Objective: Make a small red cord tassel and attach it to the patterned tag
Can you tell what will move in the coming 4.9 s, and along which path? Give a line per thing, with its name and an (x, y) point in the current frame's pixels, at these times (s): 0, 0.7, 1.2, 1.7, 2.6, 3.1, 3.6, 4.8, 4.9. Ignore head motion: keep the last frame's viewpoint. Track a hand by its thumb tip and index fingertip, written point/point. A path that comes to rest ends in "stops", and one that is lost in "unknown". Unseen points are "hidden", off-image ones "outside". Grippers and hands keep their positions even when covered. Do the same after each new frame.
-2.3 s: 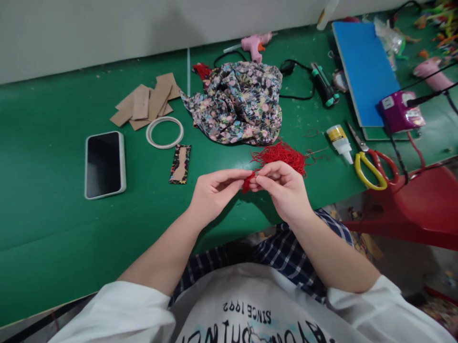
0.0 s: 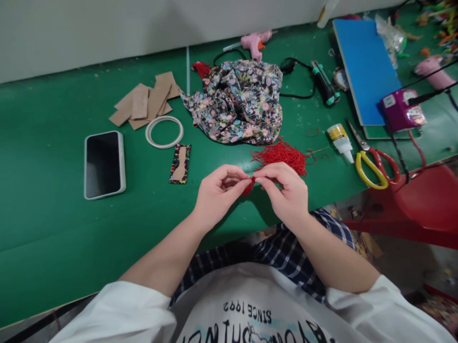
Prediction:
right hand: (259, 178)/(253, 178) (260, 176)/(254, 174) (256, 182)/(249, 179) (255, 180)/(255, 173) (255, 185)/(261, 178) (255, 181)/(263, 178) (258, 178)/(264, 175) (264, 191)/(253, 188) (264, 191)/(252, 188)

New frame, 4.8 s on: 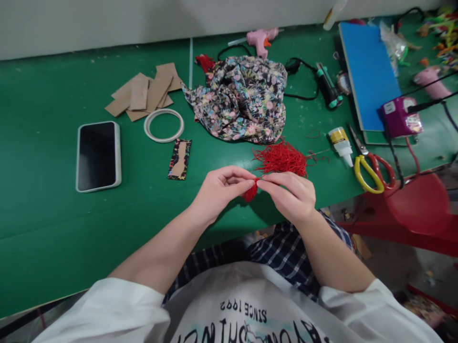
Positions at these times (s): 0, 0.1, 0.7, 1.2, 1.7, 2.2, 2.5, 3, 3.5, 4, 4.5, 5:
small red cord tassel: (251, 191) (251, 192) (252, 196) (252, 191) (253, 188) (252, 188) (252, 188) (252, 188) (255, 180) stops

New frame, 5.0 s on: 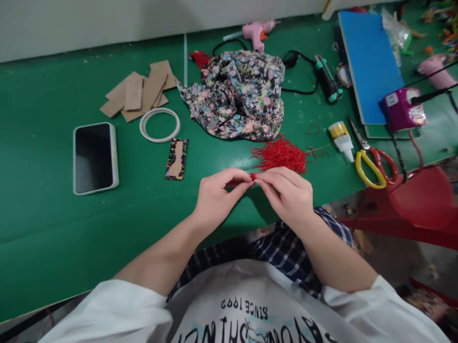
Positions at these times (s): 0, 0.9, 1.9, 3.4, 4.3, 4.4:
small red cord tassel: (253, 177) (257, 182) (255, 193) stops
left hand: (253, 183)/(252, 182) (254, 188)/(256, 188) (255, 189)/(260, 181) (250, 187)/(255, 183) (241, 180)/(241, 177) (240, 179)/(239, 176)
right hand: (259, 183)/(255, 179) (259, 185)/(261, 185) (257, 189)/(255, 189) (257, 188)/(251, 188) (261, 191)/(258, 184) (261, 191)/(258, 184)

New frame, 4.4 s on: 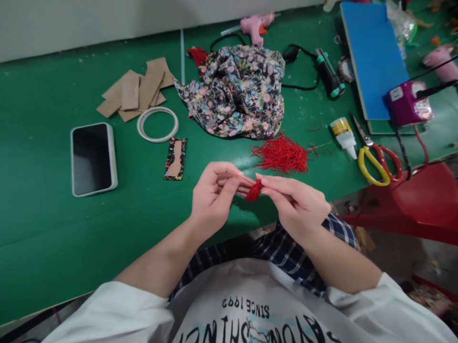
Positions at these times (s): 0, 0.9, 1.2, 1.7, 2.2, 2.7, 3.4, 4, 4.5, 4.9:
small red cord tassel: (254, 191) (243, 191) (243, 191) (247, 191) (249, 191) (246, 192) (256, 182) (261, 189) (258, 186) (255, 179)
left hand: (239, 178)/(238, 175) (247, 175)/(243, 175) (245, 175)/(243, 175) (242, 179)/(241, 176) (245, 176)/(245, 174) (253, 180)/(251, 178) (254, 186)/(253, 182) (256, 192)/(261, 192) (252, 186)/(255, 185) (248, 184)/(251, 181)
right hand: (262, 191)/(258, 184) (253, 193)/(244, 192) (254, 189)/(248, 190) (261, 187)/(256, 185) (260, 187)/(262, 184) (259, 188)/(259, 185) (264, 182)/(264, 177) (264, 188)/(253, 185) (265, 185)/(260, 187) (266, 178)/(260, 180)

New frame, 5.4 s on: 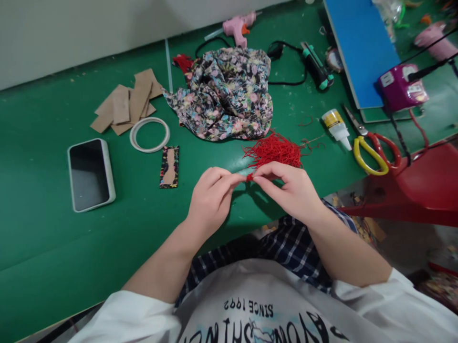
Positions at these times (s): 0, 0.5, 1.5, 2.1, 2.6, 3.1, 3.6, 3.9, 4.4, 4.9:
small red cord tassel: (249, 178) (249, 177) (234, 198) (234, 196) (239, 189) (243, 185) (242, 186) (239, 187) (235, 189) (237, 193)
left hand: (235, 184)/(246, 179) (235, 182)/(241, 182) (240, 176)/(237, 182) (236, 172)/(235, 179) (237, 178)/(238, 170) (245, 181)/(242, 179) (243, 178)/(240, 178) (241, 178)/(237, 175) (240, 177)/(224, 167) (243, 180)/(244, 178)
right hand: (257, 179)/(252, 180) (258, 179)/(256, 183) (245, 189)/(241, 193) (245, 188)/(240, 188) (250, 181)/(247, 183) (251, 179)/(248, 181) (250, 181)/(246, 183) (249, 184)/(243, 184) (247, 184)/(242, 186) (248, 181)/(246, 182)

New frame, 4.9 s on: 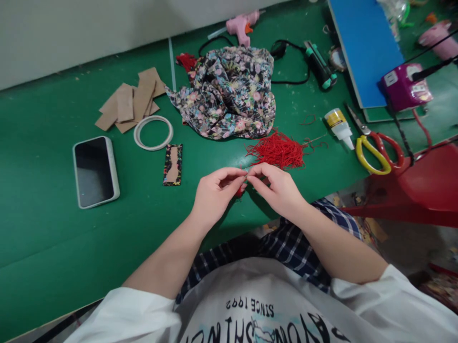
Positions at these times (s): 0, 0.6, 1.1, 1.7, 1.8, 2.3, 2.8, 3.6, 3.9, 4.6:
small red cord tassel: (240, 191) (237, 188) (238, 194) (241, 188) (242, 187) (239, 191) (238, 193) (244, 178) (240, 185) (239, 184)
left hand: (246, 178)/(246, 176) (243, 173)/(239, 168) (247, 179)/(245, 172) (246, 178)/(243, 178) (246, 178)/(243, 178) (248, 177)/(244, 178) (247, 177)/(244, 178) (246, 178)/(239, 167) (243, 175)/(240, 164) (241, 173)/(236, 163)
right hand: (251, 179)/(248, 180) (250, 180)/(246, 183) (250, 177)/(249, 180) (250, 178)/(247, 172) (250, 179)/(247, 171) (249, 177)/(246, 176) (246, 178)/(243, 176) (245, 182)/(242, 176) (248, 180)/(246, 175) (245, 181)/(242, 179)

